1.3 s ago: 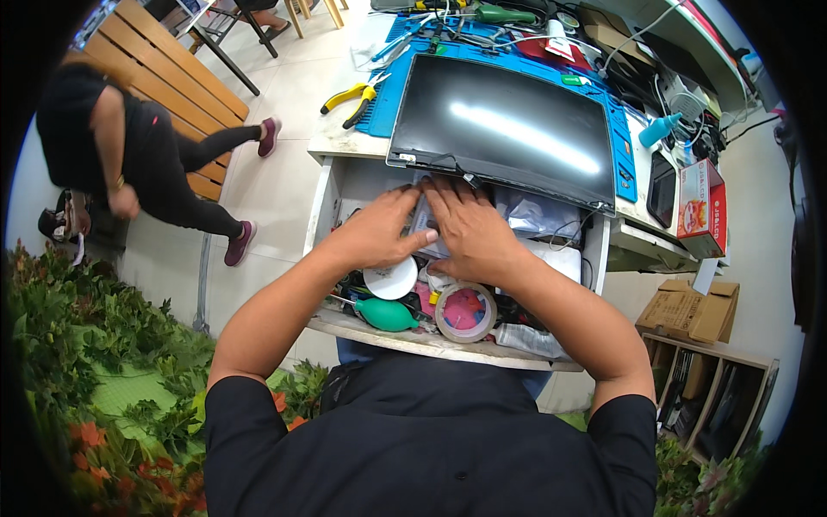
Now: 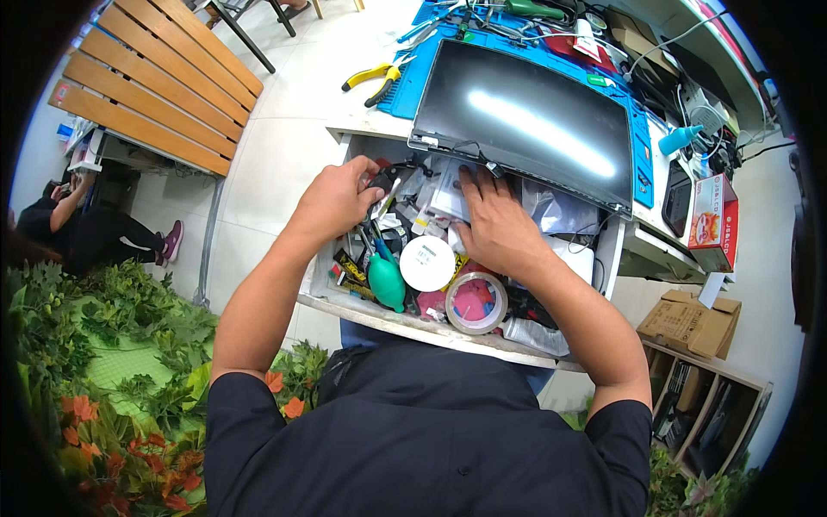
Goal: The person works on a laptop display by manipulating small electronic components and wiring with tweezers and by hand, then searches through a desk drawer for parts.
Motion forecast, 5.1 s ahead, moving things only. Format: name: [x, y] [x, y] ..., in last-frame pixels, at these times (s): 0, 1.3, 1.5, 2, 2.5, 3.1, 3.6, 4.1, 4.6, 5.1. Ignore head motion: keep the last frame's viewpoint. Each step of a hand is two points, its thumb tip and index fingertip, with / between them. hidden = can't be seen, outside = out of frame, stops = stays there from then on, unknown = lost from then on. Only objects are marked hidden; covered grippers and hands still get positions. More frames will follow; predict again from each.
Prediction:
round white container: [428, 262] [433, 257] [439, 263] [385, 158] [377, 150] stops
green rubber air blower: [385, 280] [385, 280] [385, 280] [385, 280] [390, 288] [406, 215] [385, 200] [390, 208] stops
thin white strip: hidden hidden hidden hidden hidden hidden hidden hidden [367, 214] [434, 269]
bunch of black straps and small tools: [385, 230] [385, 230] [385, 230] [385, 230] [410, 263] [410, 198] [379, 217] [414, 221] stops
left hand: [378, 197]/[372, 176] [423, 289]/[448, 232] [423, 289]/[446, 230] [378, 181]/[375, 144] [361, 289]/[397, 245] [369, 203]/[396, 176] [343, 214]/[351, 203] [346, 253]/[347, 252] [369, 220]/[375, 199] [417, 240]/[425, 233]
right hand: [460, 225]/[470, 169] [491, 290]/[483, 279] [489, 290]/[483, 279] [486, 285]/[481, 277] [435, 296]/[452, 267] [447, 243]/[434, 204] [411, 251]/[413, 233] [449, 283]/[447, 255] [534, 342]/[544, 307] [433, 298]/[448, 297]

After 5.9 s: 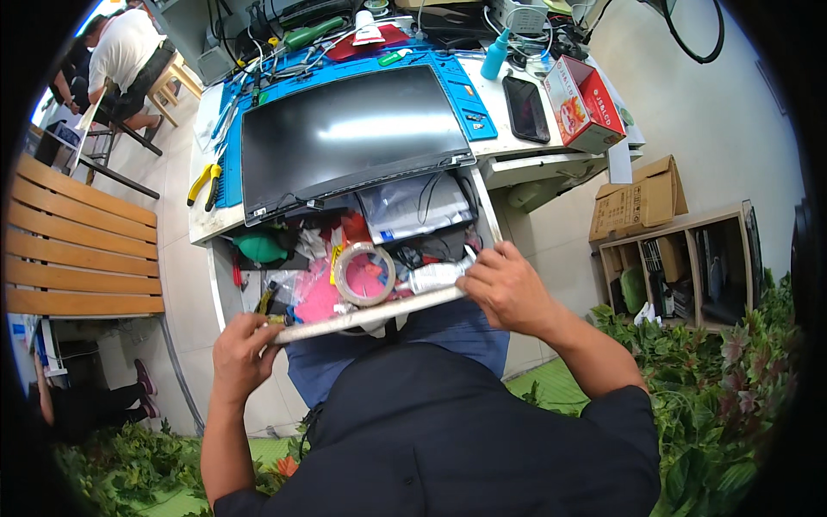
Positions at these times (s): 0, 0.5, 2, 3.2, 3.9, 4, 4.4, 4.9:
white desk drawer: [355, 269] [361, 219] stops
thin white strip: hidden hidden [300, 92] [397, 81] [374, 94] [337, 77] [306, 90] [355, 40]
left hand: [277, 346]/[278, 329] [246, 227]/[244, 204] [307, 98]/[302, 97] [378, 107]/[372, 113] [342, 133]/[349, 116] [318, 115]/[322, 100] [296, 103]/[294, 87] outside
right hand: [475, 291]/[463, 280] [528, 136]/[546, 113] [510, 115]/[537, 91] [406, 128]/[419, 92] [417, 119]/[418, 105] [452, 90]/[454, 76] outside outside

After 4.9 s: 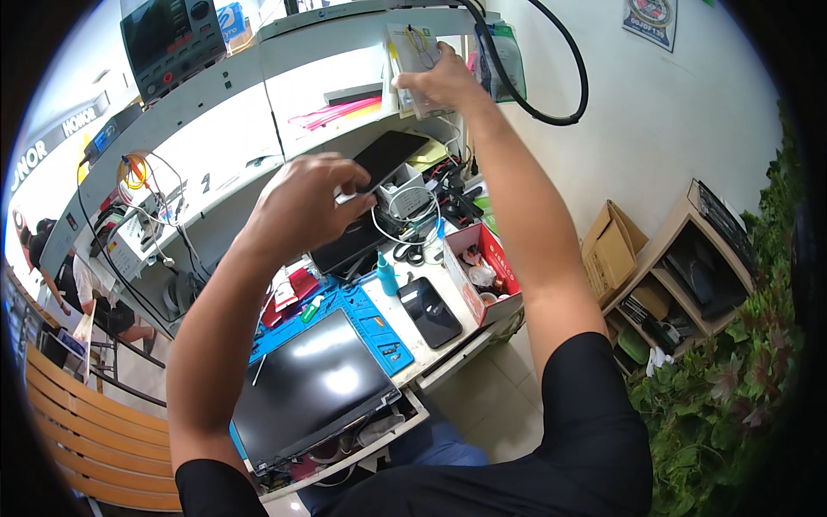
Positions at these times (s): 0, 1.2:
left hand: [364, 203]/[358, 185] [411, 98]/[380, 79]
right hand: [387, 82]/[434, 49] [421, 41]/[429, 67]

